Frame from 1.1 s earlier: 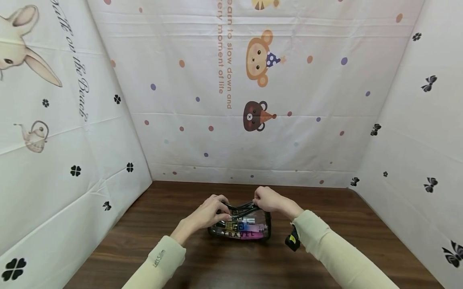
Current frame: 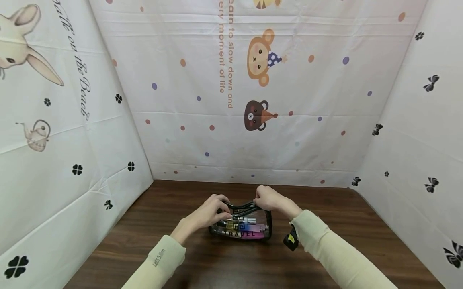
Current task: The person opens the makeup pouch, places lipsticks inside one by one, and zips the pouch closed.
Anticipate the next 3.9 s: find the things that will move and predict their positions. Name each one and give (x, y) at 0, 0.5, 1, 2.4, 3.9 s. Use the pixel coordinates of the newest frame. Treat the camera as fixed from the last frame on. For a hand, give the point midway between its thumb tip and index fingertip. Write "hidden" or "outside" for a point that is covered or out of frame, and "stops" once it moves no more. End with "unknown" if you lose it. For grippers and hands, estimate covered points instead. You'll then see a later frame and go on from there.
left hand: (232, 219) (231, 219) (233, 219) (233, 217) (246, 209)
right hand: (260, 204) (258, 205) (251, 207) (268, 208) (269, 213)

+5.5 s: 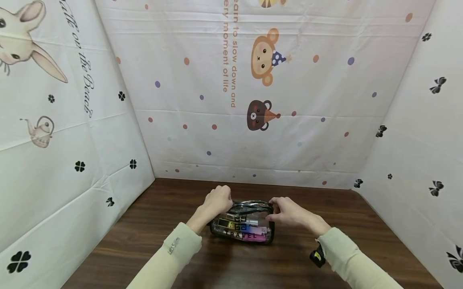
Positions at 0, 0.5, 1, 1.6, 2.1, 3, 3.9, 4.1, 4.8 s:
left hand: (226, 203) (213, 201) (203, 204) (209, 206) stops
right hand: (269, 213) (270, 213) (270, 214) (270, 212) (258, 205) (231, 209) (229, 213) stops

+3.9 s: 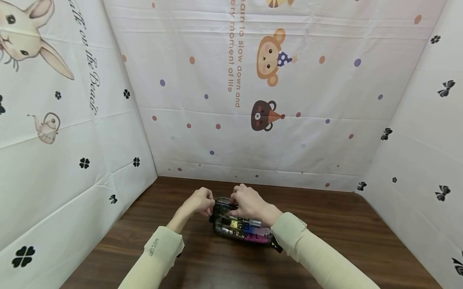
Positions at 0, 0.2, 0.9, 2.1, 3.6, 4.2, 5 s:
right hand: (232, 213) (231, 213) (231, 212) (225, 211) (238, 209) (245, 209) (244, 211)

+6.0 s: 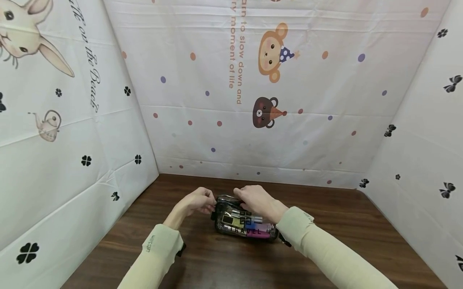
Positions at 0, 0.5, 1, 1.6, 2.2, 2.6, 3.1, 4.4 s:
right hand: (242, 204) (241, 201) (239, 206) (237, 203) (240, 203) (229, 205) (228, 205) (237, 206)

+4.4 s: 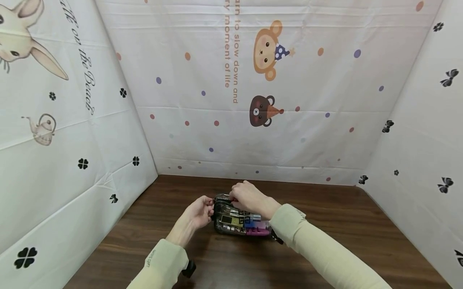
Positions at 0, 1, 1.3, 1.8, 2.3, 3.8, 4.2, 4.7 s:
right hand: (235, 206) (238, 201) (237, 200) (236, 201) (235, 201) (235, 200) (226, 202) (225, 204)

